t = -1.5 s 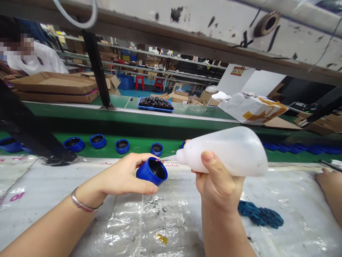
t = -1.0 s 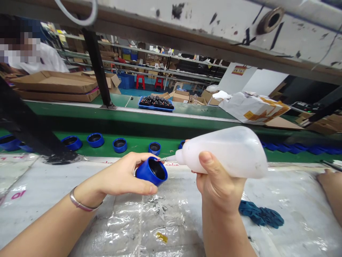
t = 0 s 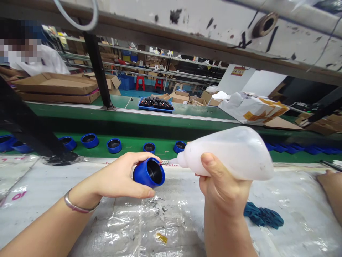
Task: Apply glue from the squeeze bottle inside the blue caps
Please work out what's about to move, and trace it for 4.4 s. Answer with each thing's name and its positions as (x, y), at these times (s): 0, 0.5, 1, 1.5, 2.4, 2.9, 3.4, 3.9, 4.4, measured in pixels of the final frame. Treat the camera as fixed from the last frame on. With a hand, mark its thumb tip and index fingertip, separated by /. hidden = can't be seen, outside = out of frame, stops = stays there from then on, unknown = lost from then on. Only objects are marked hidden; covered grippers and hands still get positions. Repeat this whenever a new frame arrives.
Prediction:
translucent white squeeze bottle: (227, 153) (228, 154) (230, 156) (229, 158) (219, 158) (217, 155) (223, 154) (226, 153) (250, 152)
blue cap with black interior: (149, 173) (149, 174) (148, 173) (148, 172) (156, 176) (162, 183) (163, 180) (162, 179) (144, 152)
left hand: (156, 197)/(161, 169) (155, 196)/(161, 167) (153, 195)/(161, 165) (154, 195)/(161, 164) (160, 198)/(171, 164) (163, 208)/(175, 171) (166, 208)/(172, 169) (169, 208)/(165, 170) (153, 163)/(146, 146)
right hand: (200, 152)/(207, 150) (201, 154)/(206, 152) (202, 157)/(208, 156) (200, 162)/(206, 158) (194, 165)/(195, 159) (196, 157)/(199, 168) (200, 153)/(207, 154) (201, 150)/(209, 156) (229, 144)/(235, 140)

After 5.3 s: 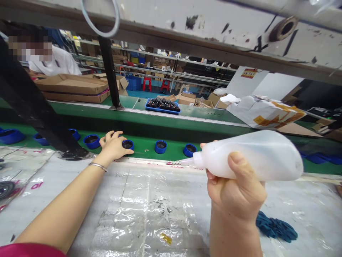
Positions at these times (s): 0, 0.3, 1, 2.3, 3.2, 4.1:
translucent white squeeze bottle: (250, 156) (253, 156) (246, 160) (239, 163) (242, 166) (230, 160)
blue cap with black interior: (100, 139) (84, 135) stops
blue cap with black interior: (127, 146) (145, 148) (156, 163) (158, 166) (164, 164) (174, 179)
left hand: (134, 151)/(129, 142) (149, 157)/(147, 144) (166, 181)/(162, 156) (166, 185)/(164, 156) (167, 184)/(169, 153) (174, 204)/(180, 168)
right hand: (228, 152)/(231, 142) (232, 152)/(232, 144) (220, 154)/(222, 156) (206, 161)/(215, 163) (206, 167)/(209, 166) (202, 161)/(209, 160)

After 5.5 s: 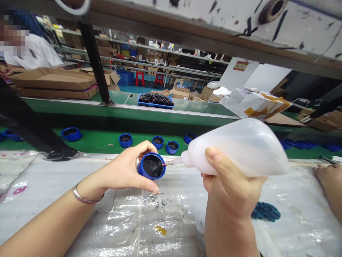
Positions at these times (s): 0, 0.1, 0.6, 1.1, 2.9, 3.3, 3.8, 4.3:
translucent white squeeze bottle: (237, 148) (243, 146) (236, 142) (239, 142) hidden (235, 157) stops
blue cap with black interior: (152, 166) (147, 161) (102, 132) (105, 135) (86, 138) stops
blue cap with black interior: (126, 140) (126, 140) (126, 140) (126, 140) (154, 162) (153, 161) (149, 157) (149, 155)
left hand: (162, 193)/(156, 159) (158, 184)/(152, 154) (110, 136)/(101, 129) (115, 139)/(108, 127) (165, 183)/(154, 155) (164, 179)/(152, 154) (161, 172)/(152, 149) (157, 165)/(153, 146)
right hand: (207, 145)/(216, 150) (219, 141)/(226, 147) (224, 140)/(219, 141) (226, 138)/(220, 140) unknown

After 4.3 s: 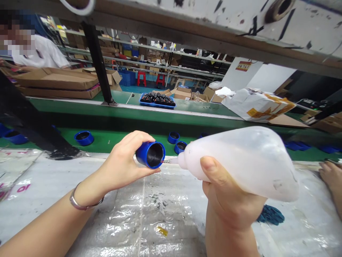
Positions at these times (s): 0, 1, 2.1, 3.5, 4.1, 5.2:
translucent white squeeze bottle: (242, 159) (241, 160) (236, 154) (245, 147) (245, 146) (237, 149)
blue cap with black interior: (151, 155) (158, 154) (168, 171) (100, 133) (82, 136) (82, 136)
blue cap with black interior: (152, 142) (152, 142) (152, 142) (152, 142) (116, 132) (155, 167)
left hand: (159, 165)/(155, 146) (163, 169)/(161, 142) (169, 194)/(173, 158) (114, 140)/(109, 128) (127, 140)/(120, 128) (162, 186)/(163, 164)
right hand: (195, 162)/(210, 158) (197, 161)/(206, 159) (206, 151)/(211, 149) (226, 141)/(222, 138) (225, 142)/(224, 136) (211, 144)/(220, 145)

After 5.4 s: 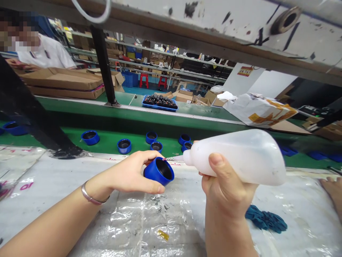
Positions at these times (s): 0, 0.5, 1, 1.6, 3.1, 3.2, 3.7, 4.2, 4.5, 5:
translucent white squeeze bottle: (237, 156) (235, 157) (238, 159) (238, 159) (229, 159) (229, 159) (232, 156) (235, 157) (239, 156) (258, 151)
blue cap with black interior: (159, 171) (159, 172) (159, 171) (159, 169) (172, 175) (172, 177) (173, 179) (172, 178) (171, 177) (146, 151)
left hand: (164, 192)/(165, 171) (165, 194)/(165, 173) (162, 192)/(165, 169) (157, 186)/(163, 164) (170, 191)/(178, 163) (171, 193)/(178, 165) (173, 203)/(175, 166) (175, 206)/(171, 169) (174, 207)/(169, 169) (151, 163)/(147, 148)
right hand: (210, 152)/(216, 150) (207, 154)/(214, 152) (206, 154)/(218, 155) (206, 156)/(217, 153) (203, 162)/(208, 159) (202, 160)/(208, 159) (204, 154)/(213, 158) (208, 151)/(221, 152) (212, 150)/(221, 160) (243, 145)/(240, 154)

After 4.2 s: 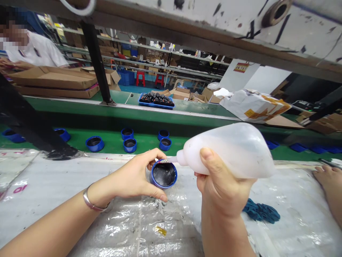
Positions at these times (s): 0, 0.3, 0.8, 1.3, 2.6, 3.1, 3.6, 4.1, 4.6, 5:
translucent white squeeze bottle: (228, 151) (231, 150) (250, 145) (243, 144) (230, 149) (231, 153) (233, 154) (234, 155) (235, 155) (237, 155)
blue cap with black interior: (164, 174) (163, 174) (141, 149) (107, 137) (95, 139) stops
blue cap with black interior: (127, 133) (127, 133) (127, 133) (127, 133) (151, 166) (150, 166) (149, 166) (149, 168) (147, 168) (147, 166)
left hand: (171, 202)/(167, 166) (170, 203)/(165, 166) (147, 161)/(144, 146) (117, 138)/(109, 128) (158, 186)/(158, 168) (159, 185)/(159, 167) (158, 186)/(159, 166) (158, 188)/(159, 167) (156, 188)/(158, 166) (156, 184)/(157, 161)
right hand: (202, 147)/(215, 147) (206, 145)/(215, 155) (236, 139)/(233, 149) (231, 141)/(228, 147) (206, 147)/(211, 147) (203, 151)/(207, 146) (200, 156)/(204, 155) (200, 155)/(205, 153) (202, 156)/(208, 155) (202, 155)/(211, 156)

